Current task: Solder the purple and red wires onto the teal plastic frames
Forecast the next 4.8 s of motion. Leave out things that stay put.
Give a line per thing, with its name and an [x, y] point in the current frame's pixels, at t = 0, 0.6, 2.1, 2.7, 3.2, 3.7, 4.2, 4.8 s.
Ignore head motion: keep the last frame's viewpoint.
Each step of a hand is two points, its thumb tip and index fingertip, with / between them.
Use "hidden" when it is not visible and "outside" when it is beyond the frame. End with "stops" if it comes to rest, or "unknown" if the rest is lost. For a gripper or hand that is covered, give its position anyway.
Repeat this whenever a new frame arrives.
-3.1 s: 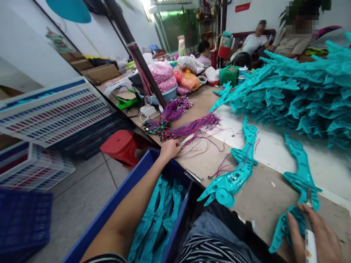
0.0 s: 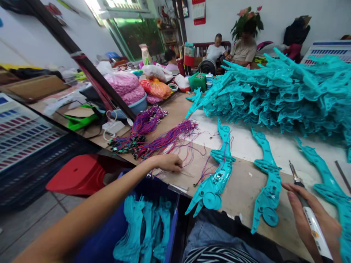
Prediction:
white soldering iron: [312, 219] [300, 208] [305, 211] [324, 224] [350, 220] [258, 160] [213, 131] [216, 128]
purple and red wire: [185, 161] [185, 128] [180, 147] [183, 101] [165, 79] [182, 99] [200, 107] [195, 128]
left hand: [182, 174]/[178, 172] [190, 118]/[188, 121] [177, 154]/[179, 154] [180, 52]/[178, 66] [178, 46]/[169, 55] [189, 74]/[183, 75] [196, 90]/[196, 96] [194, 134]/[192, 134]
right hand: [288, 193]/[286, 182] [281, 190]/[280, 180] [286, 193]/[283, 180] [299, 198]/[296, 186] [321, 194]/[319, 180] unknown

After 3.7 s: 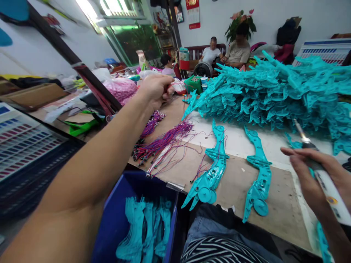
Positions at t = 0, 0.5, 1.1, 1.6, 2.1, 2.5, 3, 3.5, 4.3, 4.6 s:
white soldering iron: [245, 154] [206, 130] [208, 128] [207, 133] [201, 135] [199, 116] [251, 130] outside outside [333, 181]
purple and red wire: [175, 102] [191, 108] [189, 128] [186, 133] [186, 132] [167, 111] [197, 101] [274, 73] [292, 169] [280, 170]
left hand: [180, 80]/[175, 80] [185, 94]/[185, 100] [189, 134]/[187, 134] [182, 136]/[181, 136] [177, 137]/[177, 138] [155, 119]/[157, 117] unknown

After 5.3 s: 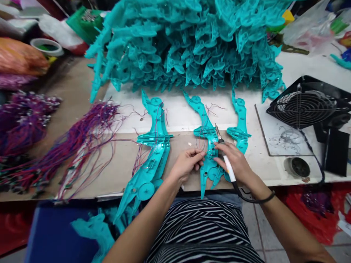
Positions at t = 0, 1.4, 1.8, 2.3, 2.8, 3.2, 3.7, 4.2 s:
white soldering iron: [227, 162] [253, 196] [255, 195] [231, 169] [230, 166] [260, 186] stops
purple and red wire: [205, 135] [206, 133] [205, 133] [207, 131] [206, 131] [205, 127] stops
left hand: [210, 152]/[204, 157] [210, 156]/[211, 159] [210, 156]/[210, 159] [209, 157]/[210, 158] [211, 152]/[212, 155] [212, 149]/[212, 152] stops
right hand: [216, 156]/[213, 148] [232, 177]/[226, 172] [235, 176]/[230, 170] [215, 155]/[210, 147] [217, 151]/[212, 143] [237, 166]/[231, 162] stops

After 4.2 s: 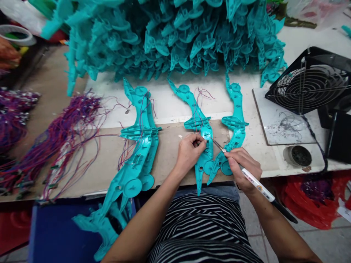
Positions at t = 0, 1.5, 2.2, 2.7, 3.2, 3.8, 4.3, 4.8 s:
white soldering iron: [252, 180] [250, 168] [246, 164] hidden hidden [229, 157] [319, 145] [323, 162]
teal plastic frame: [201, 126] [202, 126] [131, 135] [129, 138] stops
teal plastic frame: [236, 124] [236, 124] [237, 126] hidden hidden [231, 125] [230, 131] [230, 131]
purple and red wire: [196, 117] [198, 110] [134, 112] [138, 118] stops
purple and red wire: hidden hidden hidden hidden [40, 147] hidden hidden [239, 134]
left hand: [204, 141]/[204, 144] [208, 142]/[201, 131] [140, 165]/[135, 142] [82, 152]/[82, 141] [41, 154]/[47, 156] unknown
right hand: [229, 158]/[222, 156] [234, 149]/[233, 138] [229, 147]/[233, 134] unknown

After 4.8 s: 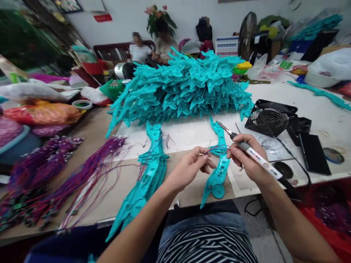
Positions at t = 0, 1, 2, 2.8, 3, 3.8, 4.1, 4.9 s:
white soldering iron: [258, 159] [240, 154] [275, 199] [269, 214] [271, 215] [269, 216] [269, 219] [273, 218]
purple and red wire: [217, 150] [215, 154] [223, 147] stops
left hand: [212, 154]/[210, 157] [213, 165]/[209, 170] [229, 171]/[228, 173] [228, 173]/[228, 176] stops
right hand: [231, 148]/[233, 142] [219, 149]/[217, 142] [254, 181]/[249, 172] [250, 196]/[244, 188] [251, 197]/[245, 188] [249, 197]/[244, 189] [250, 198]/[244, 190] [252, 199]/[247, 189]

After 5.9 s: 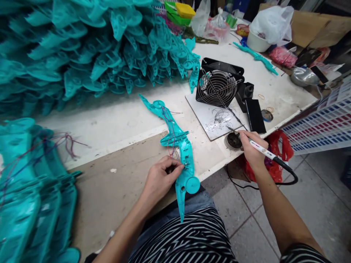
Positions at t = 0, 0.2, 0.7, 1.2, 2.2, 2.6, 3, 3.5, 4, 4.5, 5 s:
white soldering iron: [259, 148] [261, 147] [243, 189] [234, 198] [210, 176] [198, 169] [222, 176] [232, 192] stops
left hand: [183, 165]/[183, 170] [183, 165]/[183, 170] [181, 166]/[183, 169] [181, 165]/[183, 169] [181, 167]/[182, 170] [182, 164]/[184, 162] [183, 156]/[185, 159] stops
right hand: [241, 132]/[237, 132] [243, 132]/[238, 131] [217, 170]/[210, 169] [209, 183]/[201, 181] [191, 164]/[185, 155] [182, 157]/[173, 150] [203, 164]/[198, 153] [208, 173]/[200, 172] stops

